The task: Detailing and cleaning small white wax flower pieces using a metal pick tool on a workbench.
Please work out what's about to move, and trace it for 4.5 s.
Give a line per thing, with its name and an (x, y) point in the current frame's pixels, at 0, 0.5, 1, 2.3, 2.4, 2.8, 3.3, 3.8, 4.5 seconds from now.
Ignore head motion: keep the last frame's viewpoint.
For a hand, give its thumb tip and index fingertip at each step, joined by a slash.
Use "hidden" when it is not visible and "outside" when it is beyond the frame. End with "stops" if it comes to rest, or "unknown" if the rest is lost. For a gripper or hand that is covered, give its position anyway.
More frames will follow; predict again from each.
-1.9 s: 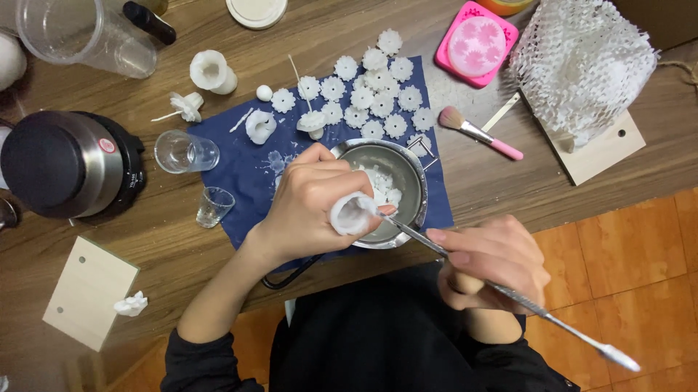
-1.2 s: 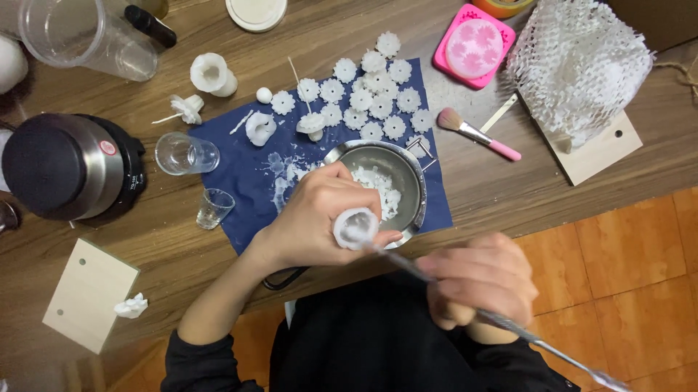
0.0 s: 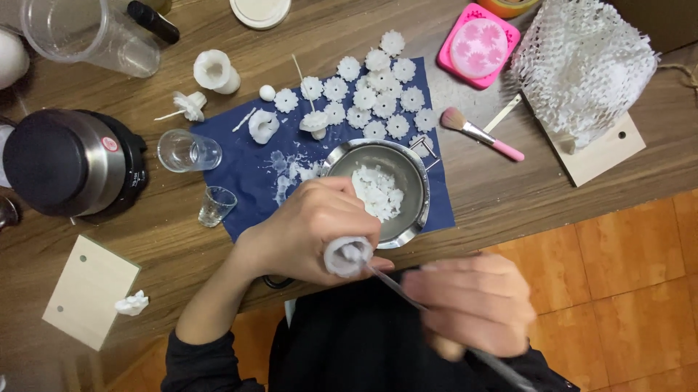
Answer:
long metal pick tool: (456, 334) (434, 330) (422, 329) (447, 333) (449, 336) (367, 294) (235, 313) stops
translucent white cup-shaped mold: (347, 257) (350, 258) (349, 260) (348, 238) (345, 236) (333, 205) (279, 193) (243, 165) (236, 196)
left hand: (391, 271)/(363, 258) (396, 257)/(352, 249) (398, 264)/(357, 253) (385, 209)/(337, 228) (382, 211)/(337, 224) (358, 213)/(350, 193) (328, 209)/(314, 198) (232, 146)/(276, 158) (211, 169)/(254, 158)
right hand: (440, 349)/(425, 318) (392, 312)/(394, 302) (393, 336)/(396, 313) (410, 321)/(409, 299) (424, 328)/(422, 306) (401, 225)/(388, 223) (402, 256)/(368, 217) (340, 168)/(334, 144) (266, 177)/(228, 176)

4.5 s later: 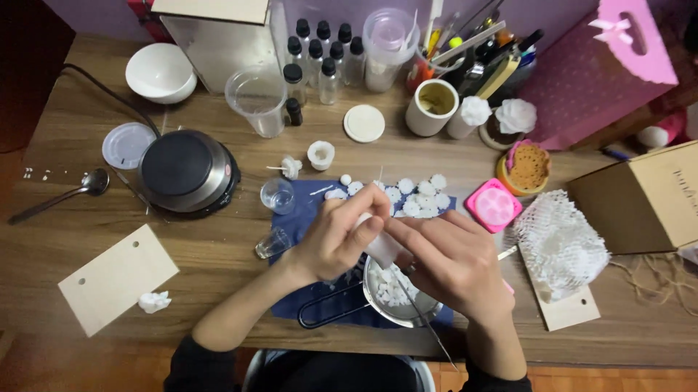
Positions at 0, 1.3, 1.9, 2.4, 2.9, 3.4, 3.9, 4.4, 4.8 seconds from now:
translucent white cup-shaped mold: (378, 242) (392, 242) (396, 245) (398, 242) (399, 244) stops
left hand: (382, 220)/(387, 222) (382, 254)/(413, 204) (380, 233)/(410, 220) (379, 226)/(415, 216) (379, 224)/(411, 223) (376, 230)/(424, 198) (380, 236)/(418, 216) (381, 231)/(413, 219) (380, 233)/(414, 221)
right hand: (405, 237)/(384, 228) (417, 236)/(394, 223) (421, 252)/(407, 227) (414, 236)/(409, 225) (418, 237)/(413, 231) (421, 235)/(402, 224) (394, 243)/(415, 226) (409, 237)/(417, 229) (398, 240)/(418, 232)

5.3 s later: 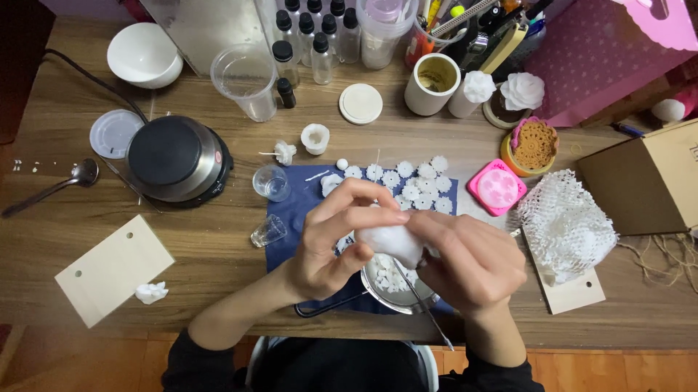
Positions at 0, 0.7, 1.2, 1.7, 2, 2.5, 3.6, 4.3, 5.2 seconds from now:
translucent white cup-shaped mold: (390, 242) (398, 245) (404, 242) (407, 243) (403, 235) (414, 246) (388, 230) (381, 227) (384, 233)
left hand: (369, 249)/(411, 216) (374, 234)/(408, 222) (387, 240)/(407, 206) (387, 235)/(405, 216) (383, 240)/(392, 183) (390, 242)/(410, 214) (383, 285)/(390, 189) (390, 243)/(388, 190) (387, 250)/(393, 199)
right hand: (429, 225)/(401, 225) (423, 234)/(414, 236) (444, 226)/(409, 225) (439, 228)/(411, 223) (438, 223)/(408, 218) (434, 229)/(413, 227) (410, 275)/(429, 198) (389, 247)/(403, 194) (420, 229)/(402, 209)

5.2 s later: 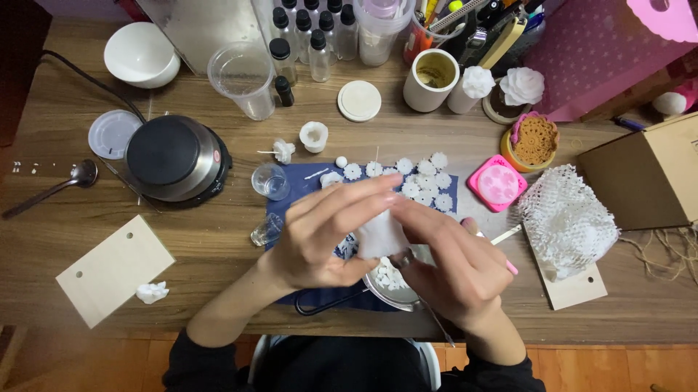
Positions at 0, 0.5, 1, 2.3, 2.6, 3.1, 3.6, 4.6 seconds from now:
translucent white cup-shaped mold: (381, 232) (352, 212) (392, 231) (399, 241) (400, 245) (401, 238) (402, 237) (361, 210)
left hand: (384, 250)/(389, 198) (355, 214)/(363, 182) (385, 235)/(400, 197) (385, 233)/(396, 211) (388, 235)/(395, 216) (384, 243)/(398, 207) (382, 231)/(394, 201) (328, 191)/(353, 174)
right hand: (417, 228)/(399, 208) (366, 245)/(377, 200) (416, 233)/(407, 203) (414, 236)/(407, 209) (422, 247)/(410, 213) (402, 235)/(410, 205) (426, 237)/(404, 208) (402, 263)/(413, 239)

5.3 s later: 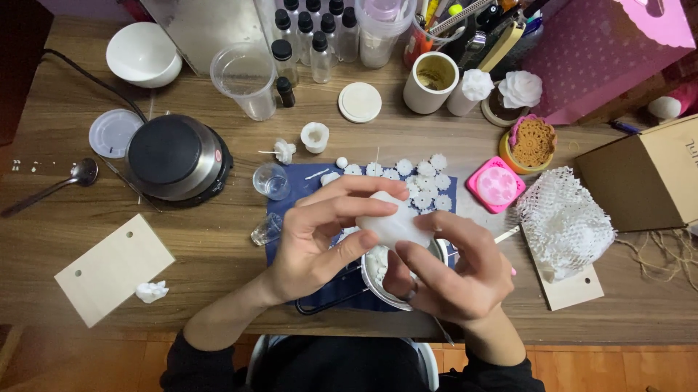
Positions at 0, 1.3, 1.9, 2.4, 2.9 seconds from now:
translucent white cup-shaped mold: (393, 223) (383, 221) (374, 213) (390, 223) (385, 223)
left hand: (375, 234)/(393, 214) (377, 236)/(393, 218) (358, 215)/(375, 204) (388, 243)/(397, 209) (388, 236)/(405, 214)
right hand: (407, 250)/(402, 246) (382, 250)/(414, 232) (375, 251)/(410, 226) (396, 257)/(407, 228) (397, 243)/(396, 232)

